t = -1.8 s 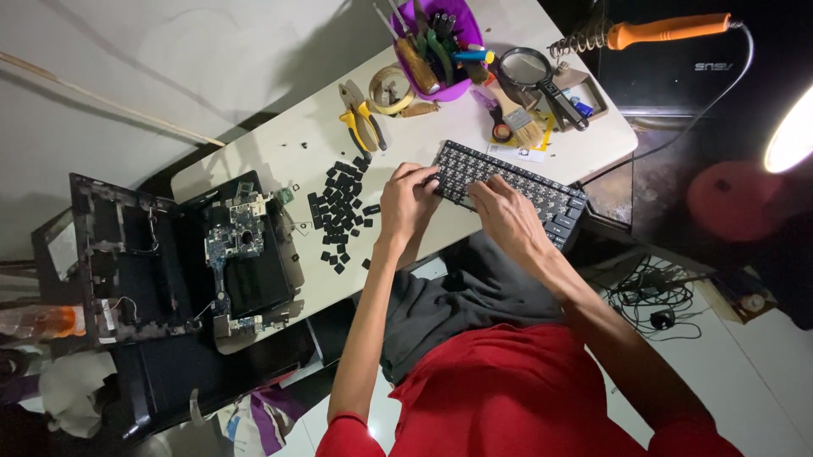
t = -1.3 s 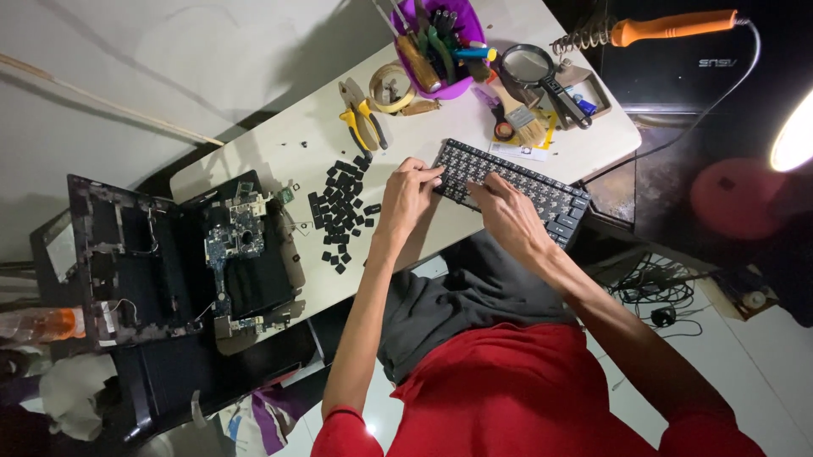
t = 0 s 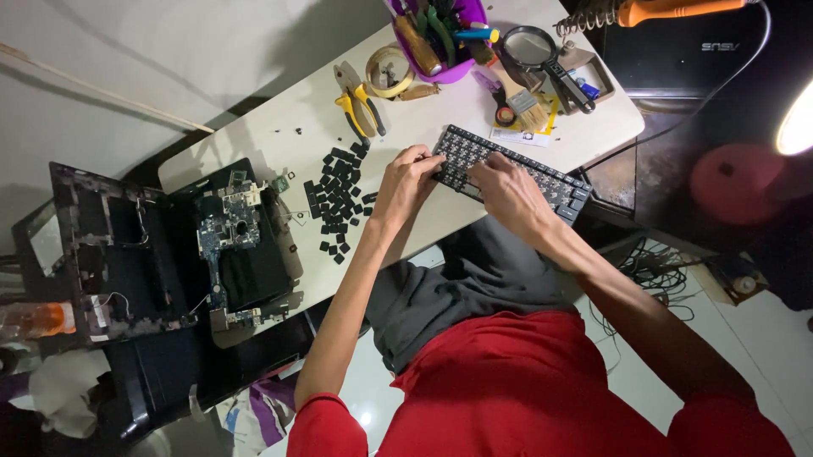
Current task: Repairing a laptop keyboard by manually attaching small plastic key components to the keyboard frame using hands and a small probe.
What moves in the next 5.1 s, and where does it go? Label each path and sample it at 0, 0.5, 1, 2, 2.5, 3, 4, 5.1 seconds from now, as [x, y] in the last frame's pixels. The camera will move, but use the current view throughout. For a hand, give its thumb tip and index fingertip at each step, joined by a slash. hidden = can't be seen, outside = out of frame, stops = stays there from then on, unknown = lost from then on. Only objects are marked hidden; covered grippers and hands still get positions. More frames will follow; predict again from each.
left hand: [434, 176]/[443, 161] [437, 167]/[444, 159] [444, 170]/[443, 158] [437, 169]/[442, 157] [439, 169]/[447, 161] [437, 171]/[445, 164] [437, 168]/[445, 160] [432, 188]/[434, 176]
right hand: [482, 181]/[474, 180] [474, 195]/[471, 192] [461, 195]/[460, 193] [463, 198]/[459, 194] [453, 204]/[455, 199] [466, 193]/[463, 189] [459, 197]/[459, 197] [460, 213]/[460, 208]

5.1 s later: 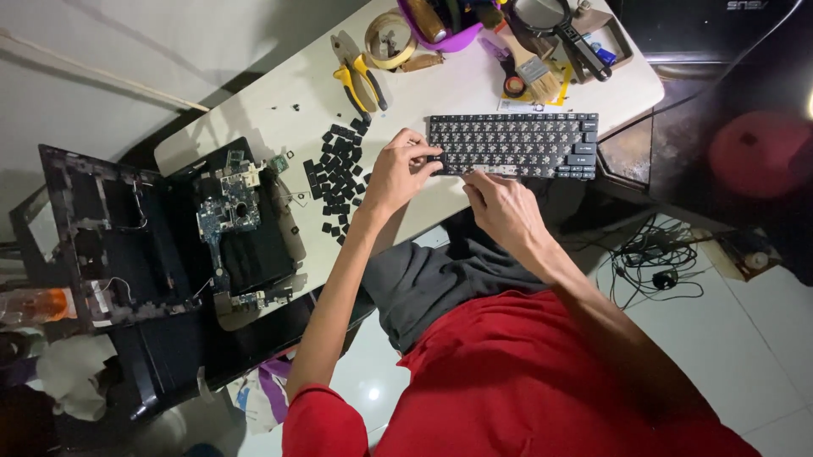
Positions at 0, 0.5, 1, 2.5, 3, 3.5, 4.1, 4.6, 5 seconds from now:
wide black keycap: hidden hidden hidden hidden hidden hidden hidden [427, 149] [412, 141]
left hand: [438, 165]/[441, 152] [442, 161]/[441, 153] [443, 162]/[441, 154] [441, 164]/[439, 159] [441, 165]/[441, 154] [444, 164]/[443, 156] [443, 162]/[444, 156] [430, 148]/[434, 139] [421, 139]/[423, 126]

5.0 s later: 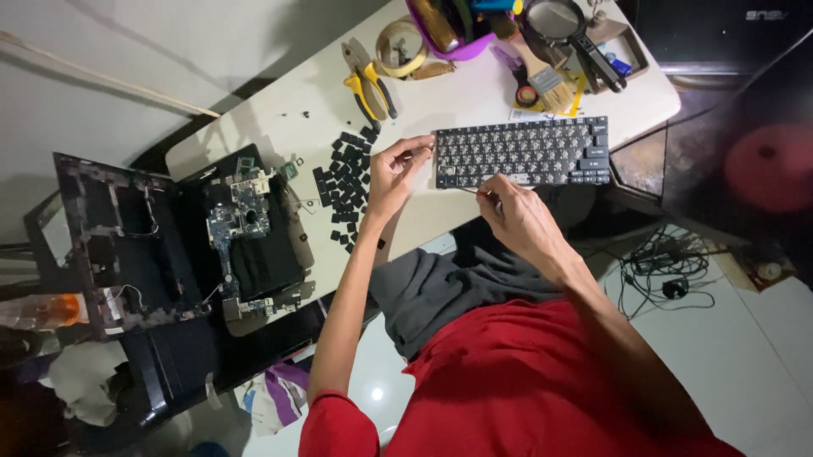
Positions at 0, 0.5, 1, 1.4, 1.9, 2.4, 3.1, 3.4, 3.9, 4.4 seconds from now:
small precision screwdriver: [485, 196] [474, 194] [476, 189] [473, 170] [455, 168] [456, 165] [454, 157] [453, 151] [464, 144] [455, 148]
wide black keycap: [423, 151] [400, 140] [394, 143] [399, 146] [393, 145] [408, 155] stops
left hand: [432, 150]/[435, 136] [394, 135]/[398, 121] [387, 141]/[391, 125] [393, 144]/[396, 129] [387, 142]/[388, 127] [403, 150]/[405, 134] [397, 153]/[402, 138] [396, 154]/[400, 139] [404, 152]/[405, 136] [407, 157]/[407, 140]
right hand: [480, 204]/[484, 195] [465, 204]/[473, 194] [472, 194]/[475, 185] [469, 182]/[469, 168] [453, 173]/[454, 165] [455, 173]/[463, 167] [455, 168]/[461, 157] [454, 162]/[460, 154] [462, 152]/[463, 141] [453, 157]/[448, 148]

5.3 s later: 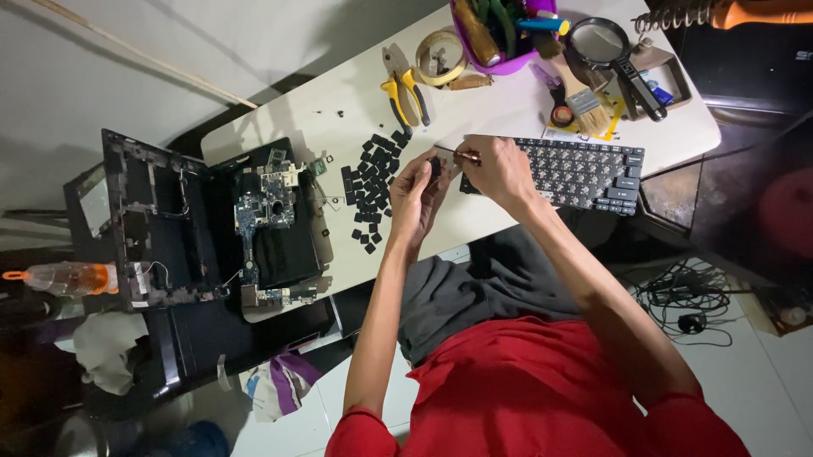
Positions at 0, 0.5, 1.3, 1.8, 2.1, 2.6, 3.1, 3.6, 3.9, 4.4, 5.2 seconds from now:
black laptop keyboard: [553, 174] [553, 174] [553, 174] [553, 174] [553, 174] [556, 172] [567, 170] [568, 169] [573, 171] [600, 196] [521, 169]
small precision screwdriver: [462, 155] [461, 154] [490, 154] [683, 209] [677, 213] [666, 209] [682, 199] [676, 203] [676, 206] [714, 186] [647, 212]
wide black keycap: [436, 166] [436, 173] [448, 196] [453, 197] [452, 197] [453, 195] [453, 192] stops
left hand: [429, 163]/[437, 151] [425, 173]/[429, 158] [446, 199]/[447, 188] [445, 208]/[448, 193] [447, 207]/[447, 190] [445, 204]/[449, 188] [447, 198]/[449, 182] [492, 203]/[486, 167] [506, 196]/[490, 150] [540, 197]/[535, 192] [556, 217]/[530, 223]
right hand: [466, 166]/[460, 156] [463, 163]/[458, 157] [479, 159]/[478, 151] [669, 181]/[673, 201] [649, 200]/[650, 206] [635, 194]/[631, 200] [653, 183]/[655, 203] [651, 189]/[645, 209] [658, 195]/[647, 210] [710, 181]/[698, 197] [609, 210]/[605, 214]

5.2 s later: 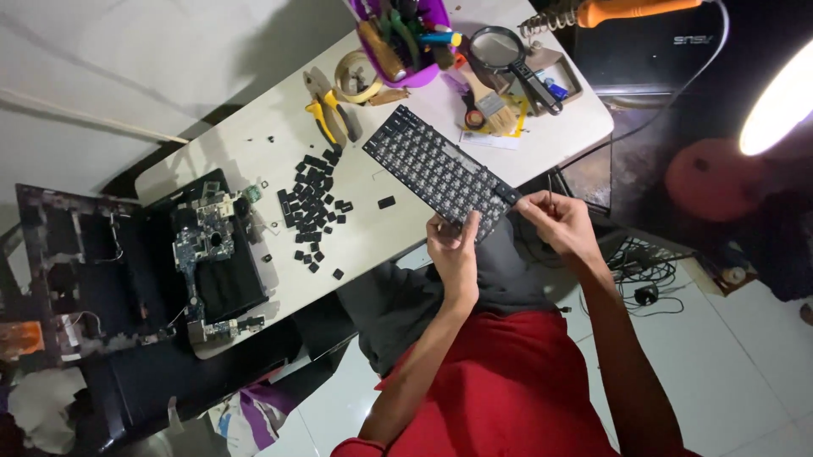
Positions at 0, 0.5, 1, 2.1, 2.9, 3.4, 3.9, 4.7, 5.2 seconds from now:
small precision screwdriver: [551, 201] [551, 196] [545, 197] [531, 205] [519, 203] [518, 210] [513, 209] [523, 204] [516, 208]
left hand: [475, 215]/[455, 224] [487, 227]/[469, 204] [475, 227]/[468, 205] [508, 191]/[515, 172] [503, 177]/[512, 169] [506, 178]/[510, 171] stops
right hand: [519, 203]/[518, 207] [525, 194]/[522, 198] [518, 194]/[517, 201] [535, 216]/[522, 202] [518, 212]/[517, 205] [509, 214]/[507, 206] [506, 211]/[506, 202] [513, 205]/[513, 198] [510, 211]/[509, 199]

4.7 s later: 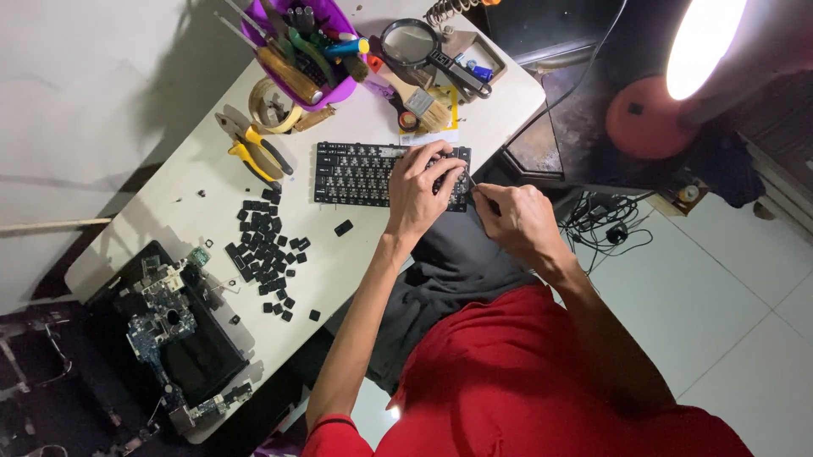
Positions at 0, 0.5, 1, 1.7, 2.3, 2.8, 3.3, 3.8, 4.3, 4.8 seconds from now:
right hand: [473, 200]/[471, 191] [471, 205]/[467, 193] [470, 203]/[473, 193] [485, 193]/[484, 185] [484, 200]/[487, 199] [487, 199]/[488, 195] [489, 189]/[482, 176] stops

